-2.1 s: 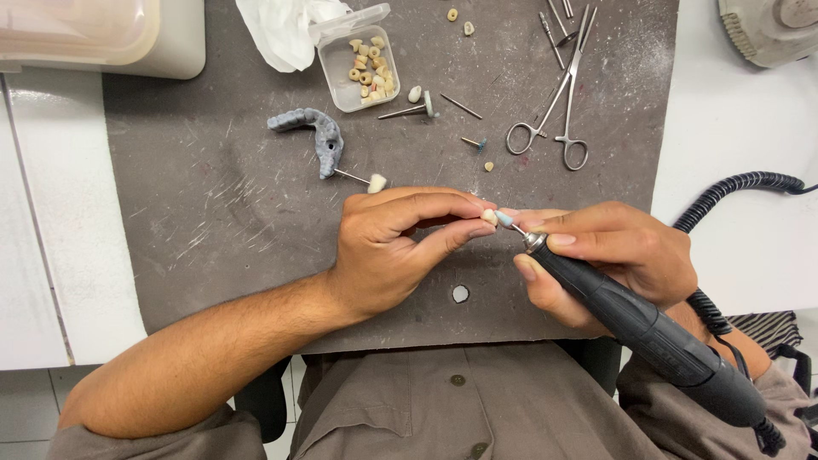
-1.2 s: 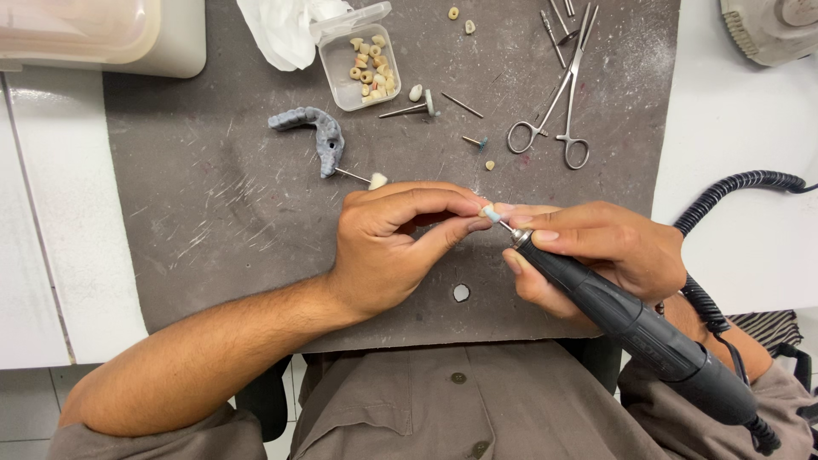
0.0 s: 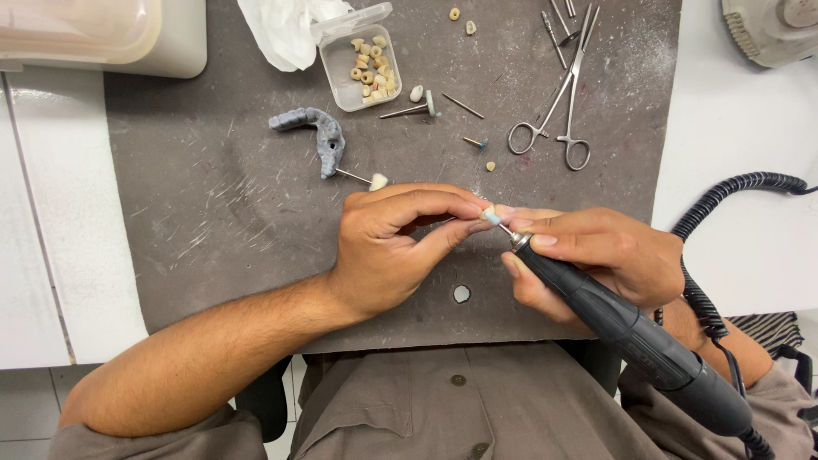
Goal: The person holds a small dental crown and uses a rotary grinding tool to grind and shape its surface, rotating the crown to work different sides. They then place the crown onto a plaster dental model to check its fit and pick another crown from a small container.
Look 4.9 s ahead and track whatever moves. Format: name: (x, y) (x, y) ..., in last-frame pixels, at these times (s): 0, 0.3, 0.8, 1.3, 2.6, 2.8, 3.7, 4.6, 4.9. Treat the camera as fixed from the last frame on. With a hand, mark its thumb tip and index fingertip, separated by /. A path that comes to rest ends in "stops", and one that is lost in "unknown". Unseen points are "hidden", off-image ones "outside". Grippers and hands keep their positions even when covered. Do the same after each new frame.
small ivory dental crown: (488, 212) (488, 212) (484, 204) (486, 214) (482, 233) (483, 234) (477, 227) stops
black rotary grinding handpiece: (629, 328) (629, 327) (651, 298) (609, 283) (649, 301) (654, 300) (629, 312) (637, 309) (638, 308)
left hand: (473, 223)/(477, 208) (472, 224)/(476, 207) (466, 217)/(474, 192) (466, 225)/(471, 212) (474, 246)/(480, 238) (476, 248)/(480, 237) (474, 237)/(473, 223) stops
right hand: (509, 255)/(543, 228) (509, 258)/(541, 231) (557, 225)/(580, 188) (507, 218)/(551, 182) (578, 296)/(557, 229) (553, 270)/(553, 226) (505, 259)/(526, 231) stops

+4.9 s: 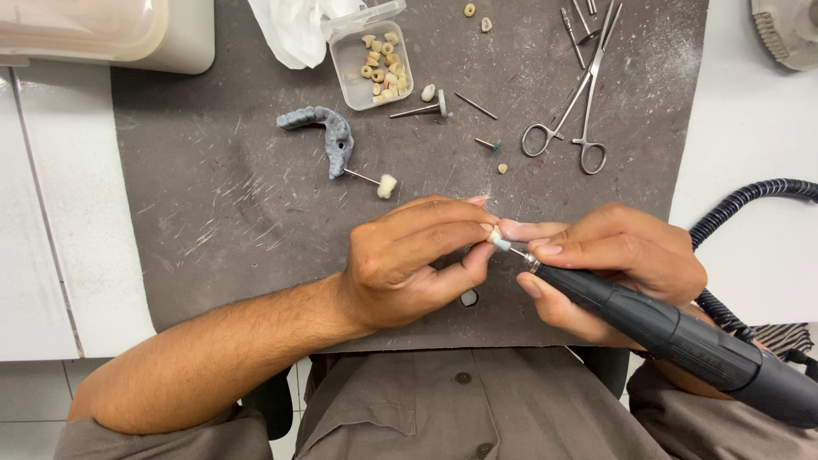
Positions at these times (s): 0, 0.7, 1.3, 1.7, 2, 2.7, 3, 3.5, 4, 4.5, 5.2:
black rotary grinding handpiece: (667, 332) (666, 331) (683, 318) (630, 327) (619, 328) (618, 325) (616, 324) (674, 338) (660, 342) (663, 338) (663, 335)
left hand: (490, 241)/(491, 228) (490, 239)/(488, 226) (486, 259)/(487, 242) (490, 255)/(499, 234) (490, 251)/(503, 239) (490, 256)/(502, 241) (492, 257)/(502, 243) (489, 252)/(489, 237) (492, 251)/(484, 237) stops
right hand: (526, 269)/(546, 241) (523, 268)/(543, 240) (542, 259)/(568, 224) (518, 267)/(566, 231) (525, 266)/(571, 239) (522, 270)/(574, 234) (523, 271)/(571, 236) (542, 280)/(551, 250) (519, 273)/(545, 248) (520, 271)/(540, 246) (522, 271)/(539, 245)

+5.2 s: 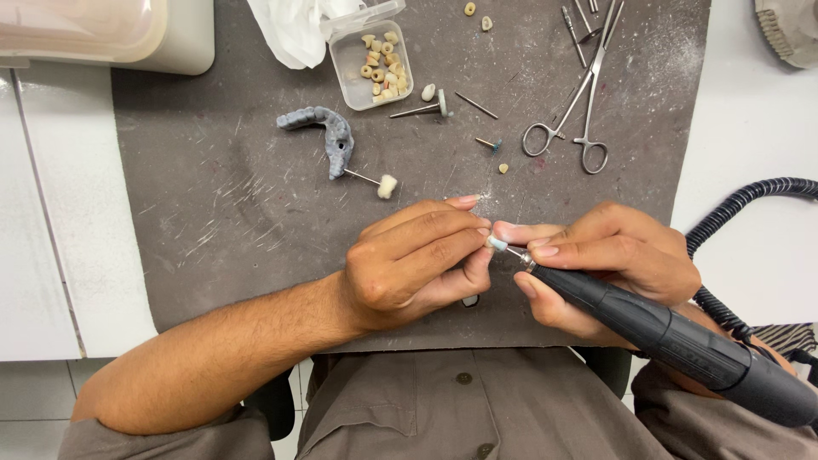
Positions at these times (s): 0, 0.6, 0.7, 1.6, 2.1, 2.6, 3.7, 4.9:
small ivory dental crown: (491, 240) (491, 241) (491, 242) (505, 250) (516, 255) (512, 260) (511, 279) (518, 254)
black rotary grinding handpiece: (665, 333) (664, 337) (664, 336) (656, 309) (654, 303) (670, 301) (646, 318) (643, 310)
left hand: (491, 248)/(481, 234) (491, 249)/(482, 235) (491, 249)/(483, 234) (498, 258)/(493, 242) (483, 268)/(509, 248) (478, 273)/(493, 256) (493, 289)/(497, 282) (499, 268)/(513, 241)
right hand: (523, 270)/(541, 244) (521, 266)/(542, 244) (522, 268)/(542, 245) (526, 252)/(562, 208) (523, 265)/(556, 212) (529, 266)/(565, 219) (518, 293)/(544, 243) (532, 267)/(582, 220)

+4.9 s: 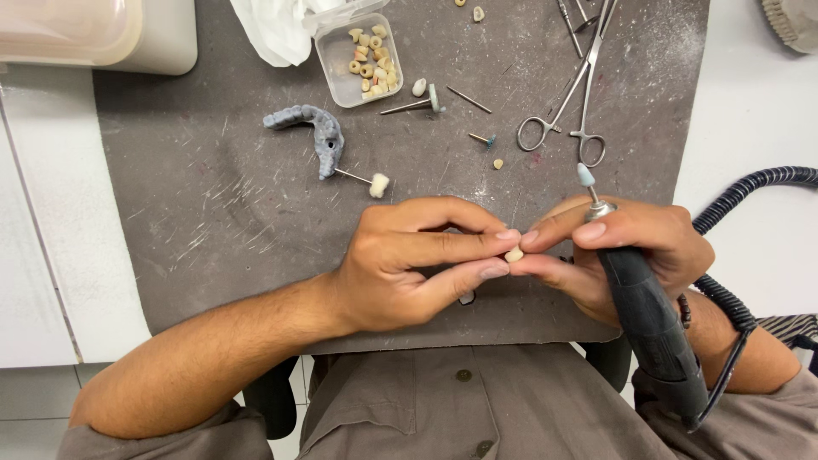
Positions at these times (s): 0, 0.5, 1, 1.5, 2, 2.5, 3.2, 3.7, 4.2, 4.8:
small ivory dental crown: (514, 254) (505, 248) (505, 245) (505, 242) (499, 258) (493, 241) (487, 203) (485, 208) (491, 213) (496, 217)
black rotary grinding handpiece: (645, 313) (615, 328) (629, 320) (638, 317) (663, 288) (658, 275) (636, 264) (634, 273) (691, 250) (685, 234)
left hand: (494, 269)/(508, 242) (491, 257)/(499, 241) (491, 256)/(514, 233) (494, 256)/(499, 232) (496, 280)/(485, 247) (494, 259)/(481, 231) (477, 220)/(475, 184) (476, 221)/(473, 175) (480, 225)/(480, 203) (477, 224)/(490, 209)
right hand: (529, 267)/(581, 219) (514, 267)/(561, 246) (524, 260)/(570, 233) (524, 261)/(567, 225) (527, 254)/(554, 210) (527, 236)/(548, 192) (515, 209)/(537, 166) (522, 216)/(534, 170) (545, 235)/(556, 209) (546, 221)/(558, 204)

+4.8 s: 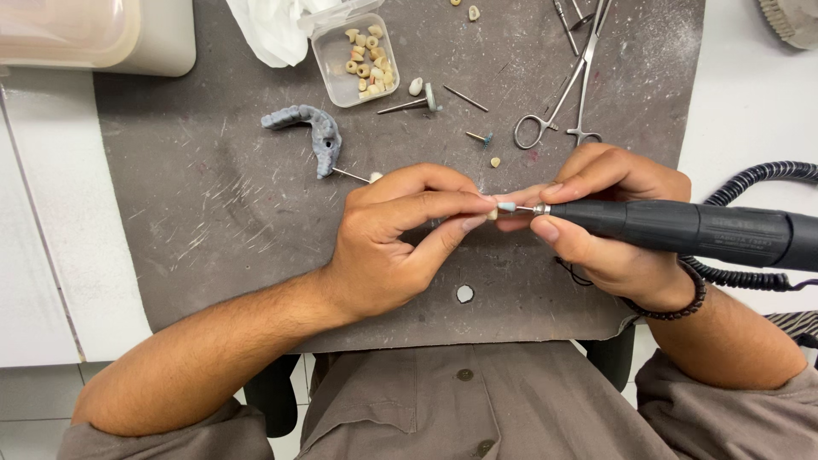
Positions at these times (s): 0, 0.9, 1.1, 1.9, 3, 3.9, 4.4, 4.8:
small ivory dental crown: (492, 212) (491, 212) (493, 215) (492, 216) (490, 221) (490, 230) stops
left hand: (473, 219)/(485, 204) (473, 220)/(483, 202) (475, 222)/(484, 208) (473, 223)/(482, 209) (477, 225)/(484, 208) (467, 233)/(490, 221) stops
right hand: (542, 216)/(553, 199) (539, 226)/(548, 207) (541, 218)/(550, 202) (539, 225)/(547, 207) (548, 217)/(551, 199) (536, 234)/(543, 220) stops

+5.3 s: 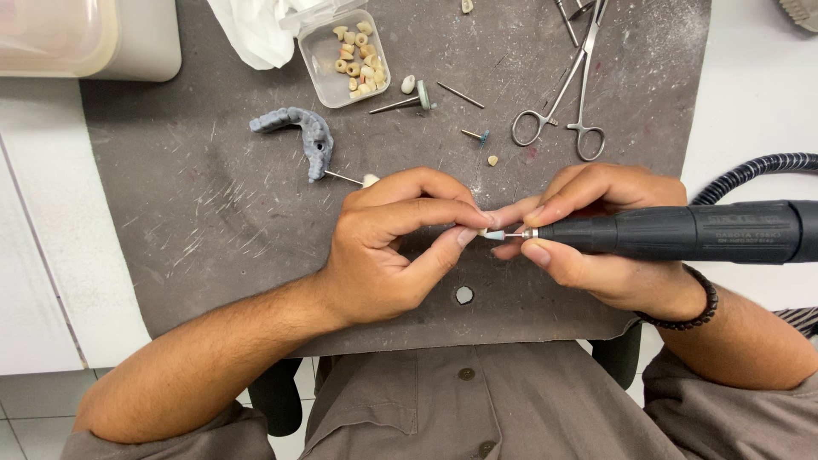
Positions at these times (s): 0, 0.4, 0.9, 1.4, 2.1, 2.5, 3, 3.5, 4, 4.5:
black rotary grinding handpiece: (672, 233) (671, 236) (678, 241) (676, 255) (667, 266) (669, 264) (667, 266) stops
left hand: (464, 230)/(481, 222) (464, 233)/(481, 222) (466, 240)/(469, 222) (470, 244)/(472, 230) (468, 246)/(474, 237) stops
right hand: (534, 235)/(540, 217) (532, 234)/(540, 217) (545, 238)/(551, 212) (537, 244)/(549, 216) (527, 254)/(534, 229) (531, 248)/(540, 221) (527, 254)/(535, 228) stops

